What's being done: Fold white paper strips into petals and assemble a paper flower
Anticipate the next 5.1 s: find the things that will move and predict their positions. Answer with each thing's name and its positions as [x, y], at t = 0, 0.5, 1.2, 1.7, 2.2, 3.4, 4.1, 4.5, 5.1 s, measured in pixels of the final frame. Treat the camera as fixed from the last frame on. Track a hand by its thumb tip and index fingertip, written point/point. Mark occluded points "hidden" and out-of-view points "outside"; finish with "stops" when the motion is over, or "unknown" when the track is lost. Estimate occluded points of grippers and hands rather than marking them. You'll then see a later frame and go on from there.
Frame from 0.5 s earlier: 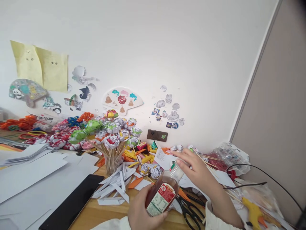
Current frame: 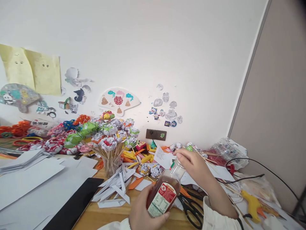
bottle of amber drink: [164, 193] [160, 188] [161, 190] [148, 182] hidden [140, 180] stops
white bottle cap: [181, 160] [174, 154] [172, 158] [154, 158] hidden [143, 153] stops
left hand: [165, 213]/[157, 186] [163, 206]/[155, 185] [162, 207]/[156, 184] [150, 193]/[148, 178] unknown
right hand: [178, 154]/[173, 156] [176, 149]/[169, 145] [169, 152]/[166, 155] [159, 155]/[157, 148] [157, 205]/[154, 192] [167, 188]/[165, 193] [166, 189]/[164, 190] [168, 187]/[166, 187] [169, 186]/[168, 180]

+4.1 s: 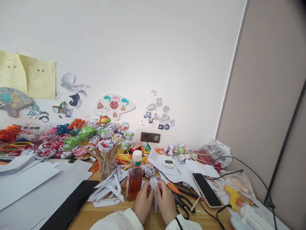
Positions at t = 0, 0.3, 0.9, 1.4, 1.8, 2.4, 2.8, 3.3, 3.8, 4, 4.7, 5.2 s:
left hand: [154, 189]/[155, 189] [152, 188]/[153, 189] [156, 191]/[154, 187] [154, 194]/[153, 190] [157, 194]/[156, 193] [154, 191]/[153, 192] [154, 189]/[153, 192] [157, 190]/[155, 185] [155, 191]/[156, 184] [156, 192]/[157, 185] [157, 192]/[158, 180] [157, 191]/[159, 181]
right hand: [158, 188]/[156, 189] [160, 185]/[158, 185] [161, 184]/[160, 179] [158, 186]/[157, 188] [158, 185]/[158, 191] [164, 182]/[163, 189] [158, 188]/[157, 193] [159, 185]/[158, 191] [159, 186]/[156, 193] [159, 185]/[157, 192] [159, 186]/[157, 193] [158, 187]/[158, 196]

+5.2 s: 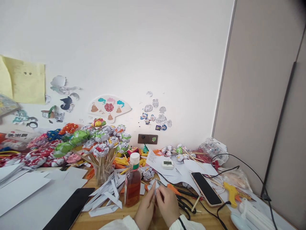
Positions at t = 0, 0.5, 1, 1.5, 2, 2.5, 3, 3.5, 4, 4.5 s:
left hand: [157, 194]/[158, 182] [157, 192]/[159, 186] [157, 193]/[160, 183] [156, 194]/[160, 184] [158, 195]/[162, 196] [155, 193]/[157, 200] [157, 194]/[159, 196] [156, 194]/[158, 197] stops
right hand: [157, 189]/[158, 199] [157, 188]/[157, 197] [158, 188]/[157, 195] [158, 188]/[157, 197] [160, 184]/[161, 192] [167, 178]/[165, 185] [168, 178]/[166, 183] [167, 178]/[165, 183] [166, 178]/[164, 183] [190, 179]/[195, 173]

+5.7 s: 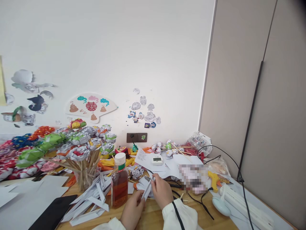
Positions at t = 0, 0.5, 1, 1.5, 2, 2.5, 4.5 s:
folded white paper strip: [148, 188] [149, 190] [150, 190] [150, 191] [150, 191] [147, 195] [144, 196]
left hand: [144, 198]/[149, 194] [145, 199]/[149, 196] [145, 200]/[149, 196] [146, 200]/[150, 196] [145, 201]/[150, 197] [143, 199]/[147, 196] [147, 193]/[146, 197]
right hand: [154, 181]/[152, 177] [189, 167]/[186, 161] [194, 166]/[191, 163] [185, 175]/[191, 169] [177, 172]/[179, 166] [152, 188]/[153, 191] unknown

